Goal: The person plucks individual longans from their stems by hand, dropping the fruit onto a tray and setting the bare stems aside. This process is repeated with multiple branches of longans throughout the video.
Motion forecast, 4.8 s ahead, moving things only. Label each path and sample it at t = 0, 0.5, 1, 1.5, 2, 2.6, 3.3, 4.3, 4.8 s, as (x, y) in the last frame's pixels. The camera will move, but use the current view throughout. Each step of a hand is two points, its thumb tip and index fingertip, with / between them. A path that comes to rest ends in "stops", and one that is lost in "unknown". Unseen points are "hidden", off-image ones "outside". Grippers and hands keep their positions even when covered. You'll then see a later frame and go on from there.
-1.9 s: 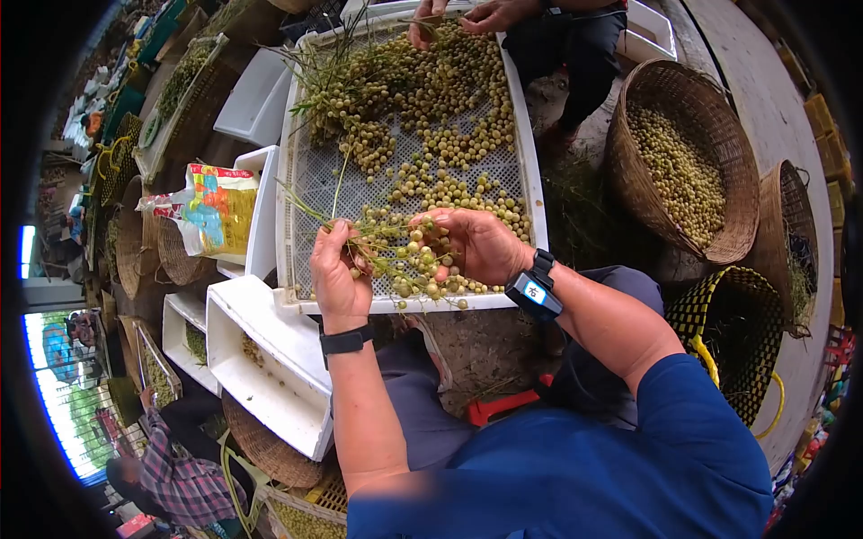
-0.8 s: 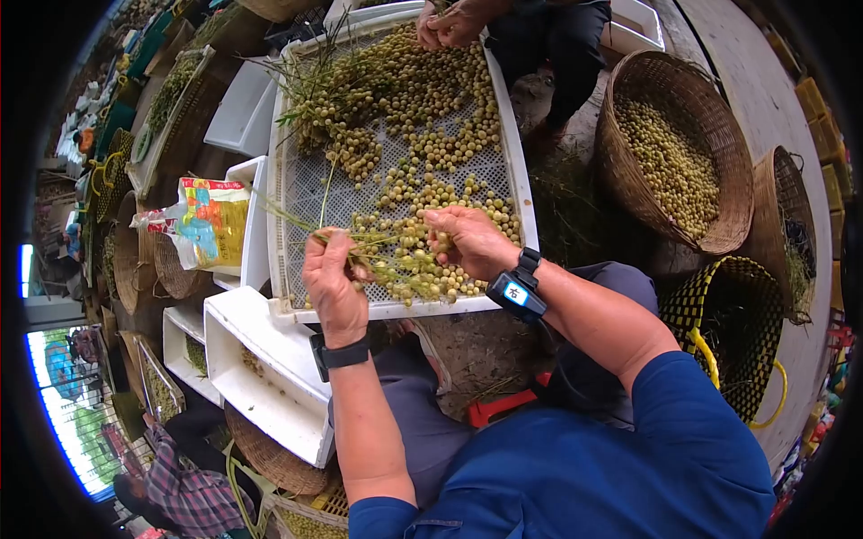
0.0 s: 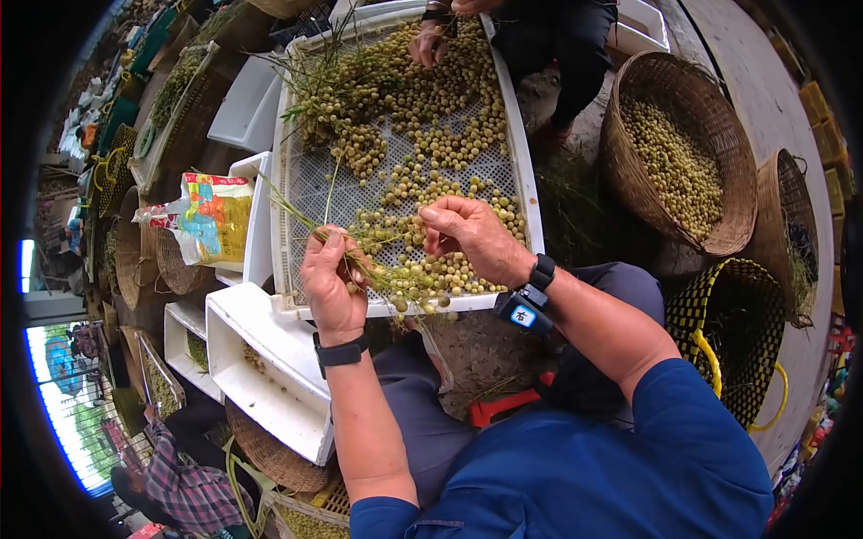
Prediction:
longan branch with green stems: (368, 263) (315, 270) (328, 281) (354, 260) (355, 260) (367, 257) (366, 270) (312, 256) (345, 277)
left hand: (332, 234)/(335, 231) (265, 253)/(270, 251) (268, 250)/(276, 248) (311, 236)/(315, 238) (318, 237)/(320, 241) (328, 236)/(331, 243) (321, 236)/(326, 237) (267, 255)/(273, 256) (296, 244)/(304, 242)
right hand: (427, 213)/(425, 230) (428, 226)/(425, 236) (411, 247)/(403, 247) (409, 249)/(393, 249) (408, 247)/(403, 253) (422, 244)/(416, 248) (420, 249)/(410, 254) (416, 285)/(412, 275) (408, 231)/(403, 219)

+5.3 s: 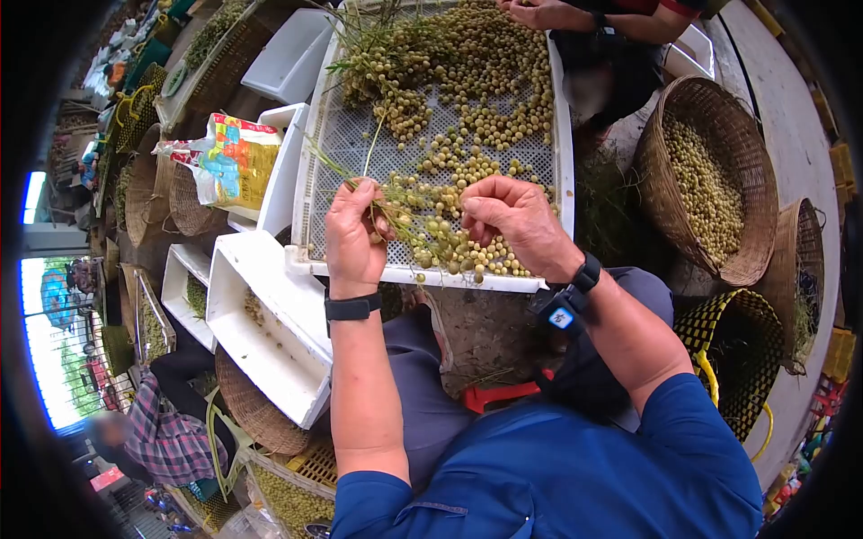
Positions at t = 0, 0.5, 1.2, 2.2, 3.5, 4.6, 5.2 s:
longan branch with green stems: (399, 224) (416, 235) (412, 226) (407, 228) (342, 226) (404, 229) (400, 221)
left hand: (361, 184)/(367, 183) (391, 189)/(397, 190) (376, 185)/(382, 182) (366, 181)/(369, 183) (285, 199)/(291, 199) (374, 184)/(375, 189) (367, 180)/(369, 187)
right hand: (470, 203)/(461, 205) (443, 219)/(433, 243) (457, 213)/(448, 212) (466, 213)/(436, 221) (426, 231)/(421, 232) (429, 234)/(435, 261) (432, 239)/(445, 263)

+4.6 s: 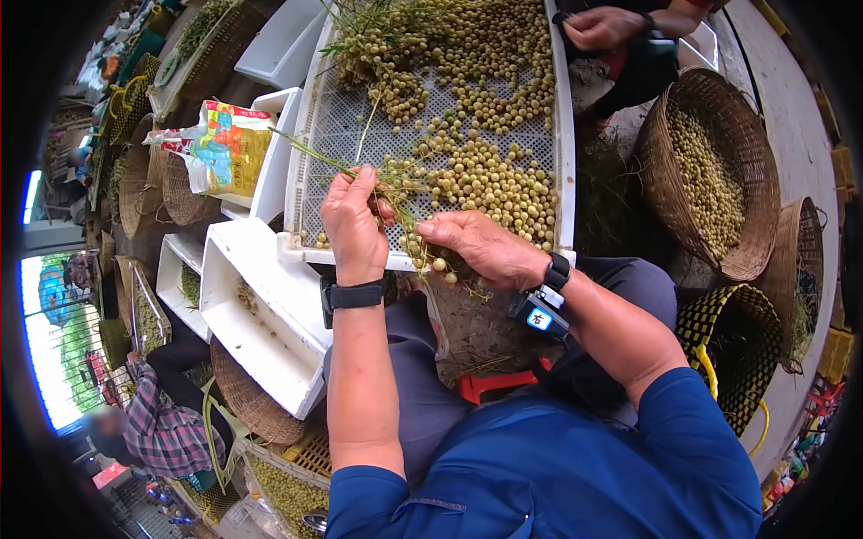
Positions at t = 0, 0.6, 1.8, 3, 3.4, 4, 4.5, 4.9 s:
longan branch with green stems: (398, 216) (393, 207) (389, 197) (383, 197) (377, 190) (339, 189) (342, 190) (371, 196)
left hand: (367, 168)/(368, 173) (359, 165)/(362, 172) (342, 163)/(343, 169) (330, 166)/(331, 172) (316, 169)/(321, 180) (290, 174)/(294, 179) (296, 171)/(301, 177) (347, 171)/(353, 175)
right hand: (425, 220)/(431, 249) (427, 226)/(441, 251) (433, 228)/(434, 242) (456, 199)/(443, 219) (466, 185)/(466, 198) (433, 157)/(420, 185) (470, 141)/(472, 153) (468, 111)/(472, 114)

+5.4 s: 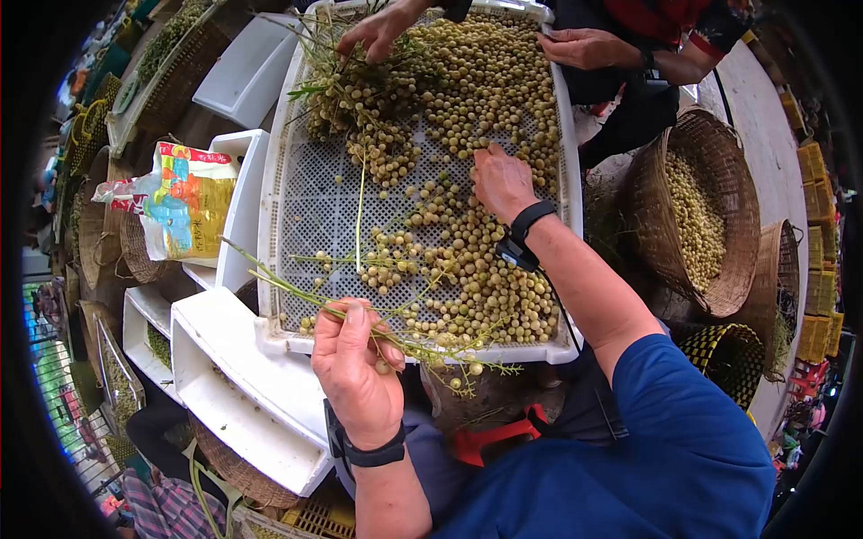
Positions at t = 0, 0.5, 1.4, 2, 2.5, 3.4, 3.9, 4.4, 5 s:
longan branch with green stems: (391, 337) (390, 345) (411, 298) (498, 350) (457, 338) (467, 344) (358, 341) (327, 357) (416, 342)
left hand: (349, 307)/(356, 307) (349, 312)/(355, 310) (454, 328)/(461, 326) (508, 350)/(519, 333) (487, 325)/(487, 321) (500, 330)/(504, 332) (332, 332)/(340, 323) (279, 338)/(295, 336) (428, 319)/(441, 322)
right hand: (483, 175)/(482, 161) (458, 177)/(450, 170) (537, 256)/(539, 254) (518, 326)/(520, 332) (544, 312)/(526, 308) (516, 336)/(510, 322) (543, 346)/(518, 342) (447, 368)/(436, 355) (474, 394)/(486, 378)

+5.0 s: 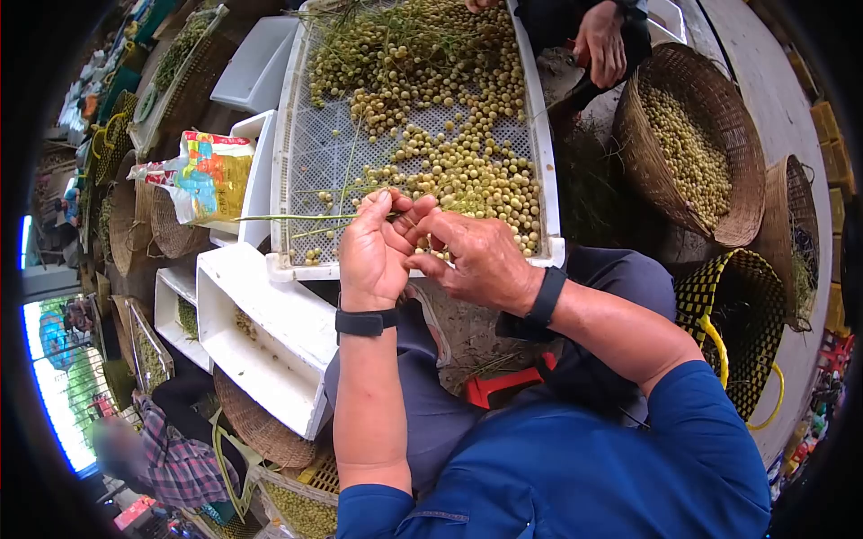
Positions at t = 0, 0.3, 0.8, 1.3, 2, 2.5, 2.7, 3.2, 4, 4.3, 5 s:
longan branch with green stems: (371, 216) (364, 215) (390, 224) (399, 229) (386, 232) (377, 245) (383, 252) (389, 261) (395, 236) (404, 242) (393, 232)
left hand: (380, 196)/(390, 197) (372, 192)/(381, 193) (347, 196)/(362, 200) (372, 193)/(384, 200) (332, 197)/(342, 203) (320, 203)/(328, 213) (328, 207)/(336, 221) (336, 210)/(343, 227) (346, 204)/(356, 220) (363, 208)/(368, 224) (338, 205)/(347, 220)
right hand: (420, 258)/(427, 239) (426, 240)/(424, 229) (459, 193)/(443, 195) (445, 213)/(433, 211) (465, 190)/(449, 202) (442, 215)/(426, 247) (441, 226)/(418, 255) (439, 276)/(428, 287) (461, 248)/(442, 248) (471, 222)/(450, 243) (470, 233)/(449, 233)

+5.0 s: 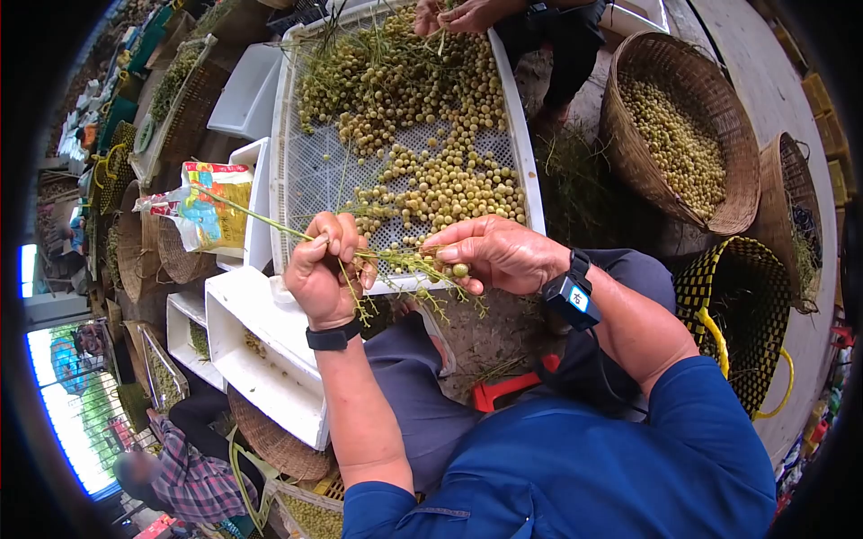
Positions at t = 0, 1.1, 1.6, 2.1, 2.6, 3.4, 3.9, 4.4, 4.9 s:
longan branch with green stems: (372, 255) (369, 242) (364, 259) (371, 246) (366, 244) (360, 247) (364, 238) (366, 235) (327, 236)
left hand: (320, 235)/(330, 247) (318, 226)/(328, 236) (290, 237)/(300, 244) (309, 227)/(318, 238) (303, 228)/(312, 238) (303, 230)/(313, 241) (313, 228)/(322, 237) (317, 225)/(326, 235) (298, 223)/(308, 226)
right hand: (444, 250)/(427, 250) (436, 230)/(438, 243) (441, 236)/(427, 249) (435, 240)/(416, 255) (437, 228)/(415, 246) (428, 243)/(411, 259) (435, 223)/(435, 225) (447, 209)/(449, 207) (482, 158)/(486, 142)

